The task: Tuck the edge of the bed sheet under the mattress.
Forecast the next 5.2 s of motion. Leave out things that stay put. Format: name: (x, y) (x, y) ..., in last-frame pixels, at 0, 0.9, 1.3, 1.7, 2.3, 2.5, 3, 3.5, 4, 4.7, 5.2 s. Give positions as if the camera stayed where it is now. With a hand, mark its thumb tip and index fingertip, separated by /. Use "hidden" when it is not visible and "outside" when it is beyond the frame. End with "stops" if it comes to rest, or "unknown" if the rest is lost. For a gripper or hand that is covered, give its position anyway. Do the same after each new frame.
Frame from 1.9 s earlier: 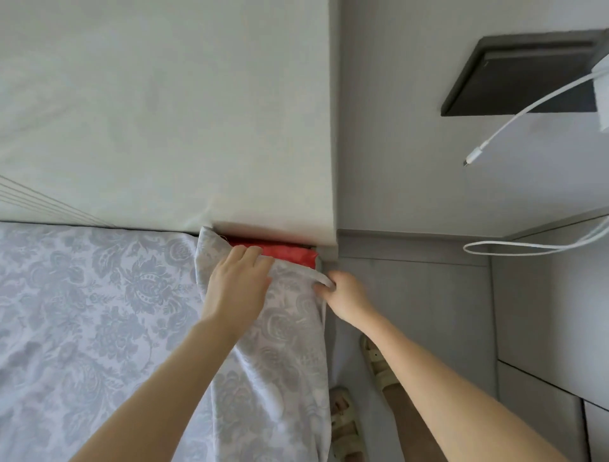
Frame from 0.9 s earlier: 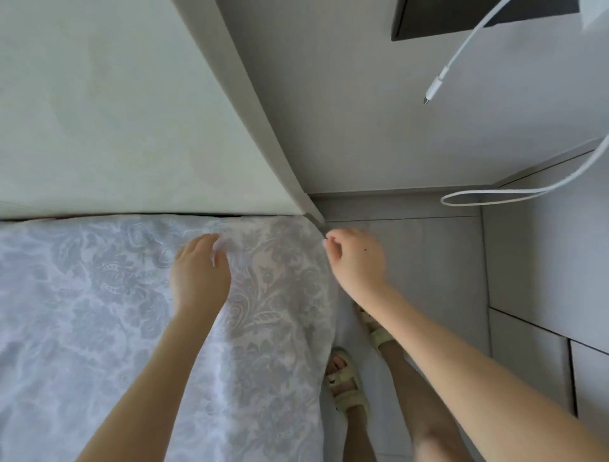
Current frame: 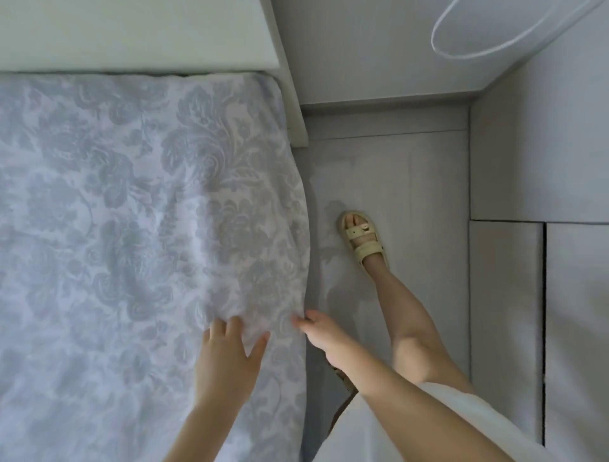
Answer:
grey floral bed sheet: (152, 257) (149, 330) (227, 410) outside outside outside outside outside outside outside outside
left hand: (266, 330)/(242, 324) (266, 399)/(270, 412) (317, 398)/(307, 385) outside outside outside outside outside outside outside outside
right hand: (289, 314)/(287, 318) (307, 408)/(306, 416) (490, 422)/(484, 427) outside/(377, 446) outside outside outside outside outside outside outside

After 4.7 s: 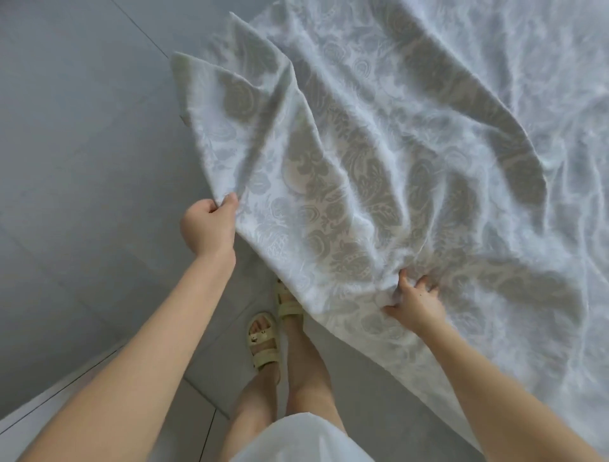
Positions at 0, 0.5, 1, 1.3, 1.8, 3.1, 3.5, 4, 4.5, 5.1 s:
grey floral bed sheet: (428, 181) (427, 87) (370, 69) (340, 62) (293, 82) (378, 49) outside stops
left hand: (234, 195)/(216, 218) (158, 160)/(163, 180) (146, 90)/(149, 113) (169, 113)/(172, 126) (62, 44)/(54, 60) (144, 51)/(129, 64) (216, 60)/(221, 56) (389, 164)/(396, 169) outside outside
right hand: (380, 307)/(404, 267) (334, 148)/(340, 140) (203, 27)/(213, 20) (197, 59)/(202, 51) outside (245, 11)/(247, 24) (268, 47)/(275, 49) (462, 272)/(442, 277) outside outside

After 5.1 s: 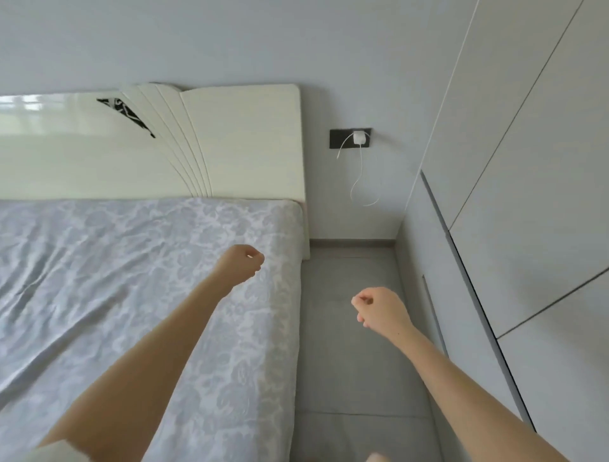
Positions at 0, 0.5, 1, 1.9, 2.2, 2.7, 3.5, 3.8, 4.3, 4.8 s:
grey floral bed sheet: (133, 305) (133, 305) (133, 305) (243, 207) (246, 204) (243, 217) (239, 214) (239, 210) (239, 194) (236, 198)
red mattress: hidden hidden (276, 186) (276, 186) hidden hidden hidden hidden (242, 172) (231, 170)
left hand: (262, 255)/(264, 261) (265, 176)/(265, 179) (258, 192)/(256, 197) (240, 202)/(244, 200) (239, 192)/(243, 195) (254, 203)/(252, 211) (274, 201)/(270, 207) (270, 197)/(270, 203) (260, 171)/(266, 184) (265, 172)/(268, 188)
right hand: (359, 299)/(361, 311) (338, 190)/(334, 196) (303, 192)/(302, 198) (295, 199)/(299, 200) (295, 187)/(297, 191) (298, 198)/(299, 203) (283, 205)/(286, 209) (279, 204)/(283, 205) (263, 185)/(268, 188) (263, 177)/(264, 181)

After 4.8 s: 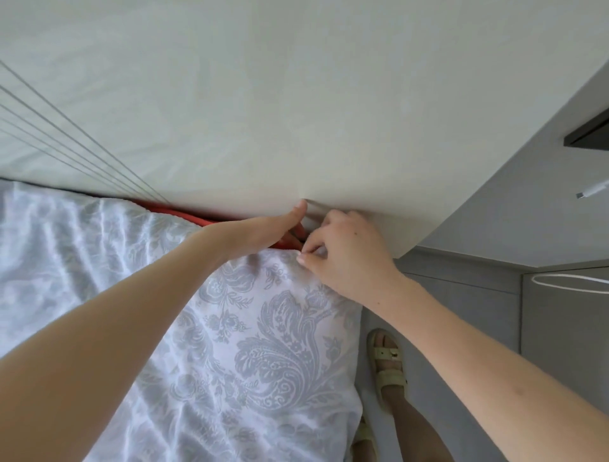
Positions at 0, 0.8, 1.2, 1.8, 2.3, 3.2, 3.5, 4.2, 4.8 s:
grey floral bed sheet: (200, 343) (210, 348) (203, 361) (198, 374) (201, 382) (248, 371) (266, 357) (266, 343) (280, 349)
red mattress: (186, 217) (203, 220) (187, 230) (174, 232) (172, 238) (285, 229) hidden hidden hidden
left hand: (306, 202)/(311, 243) (317, 228)/(322, 260) (300, 235)/(306, 265) (320, 261)/(339, 272) (331, 267)/(318, 286) (362, 237)/(343, 257) (375, 247)/(365, 259) (343, 253)/(340, 255) (378, 285)/(374, 278)
right hand: (298, 245)/(300, 248) (365, 239)/(370, 225) (330, 261)/(302, 267) (310, 275)/(307, 275) (327, 286)/(324, 270) (340, 298)/(351, 260) (334, 294)/(350, 260) (370, 282)/(382, 265) (389, 317)/(364, 303)

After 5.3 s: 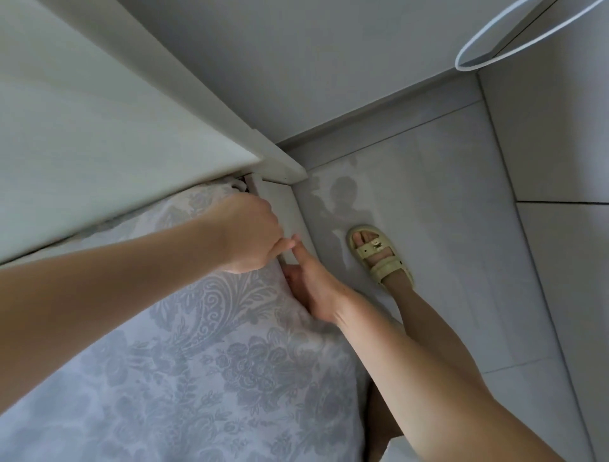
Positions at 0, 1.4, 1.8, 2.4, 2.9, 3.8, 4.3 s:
grey floral bed sheet: (200, 352) (203, 391) (200, 408) (233, 436) (244, 443) outside outside
left hand: (301, 235)/(273, 239) (320, 269)/(290, 276) (313, 292)/(300, 286) (338, 292)/(311, 302) (333, 314)/(307, 309) (325, 335)/(308, 323) (371, 419)/(345, 400)

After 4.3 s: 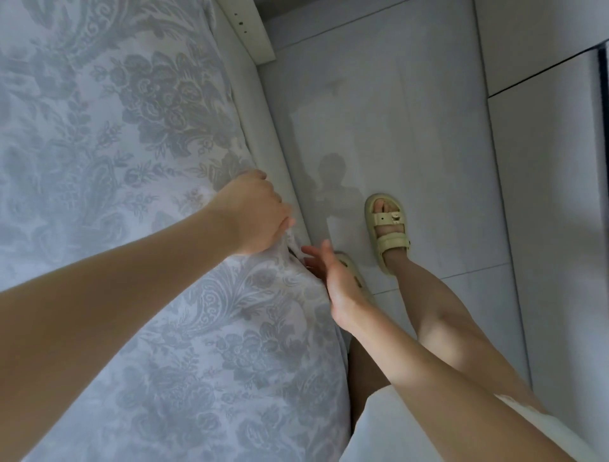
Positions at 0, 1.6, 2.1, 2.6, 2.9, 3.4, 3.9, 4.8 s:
grey floral bed sheet: (171, 310) (191, 327) (226, 409) (233, 396) (220, 394) (216, 418) (233, 425) outside
left hand: (300, 212)/(279, 212) (308, 226)/(273, 228) (328, 318)/(316, 313) (324, 307)/(298, 302) (325, 303)/(292, 304) (334, 340)/(305, 333) (332, 328)/(299, 329) (357, 398)/(325, 382)
right hand: (323, 240)/(296, 251) (339, 290)/(301, 311) (364, 329)/(339, 326) (361, 339)/(330, 337) (314, 341)/(277, 357) (331, 379)/(297, 396) (373, 405)/(345, 417) (353, 413)/(319, 423)

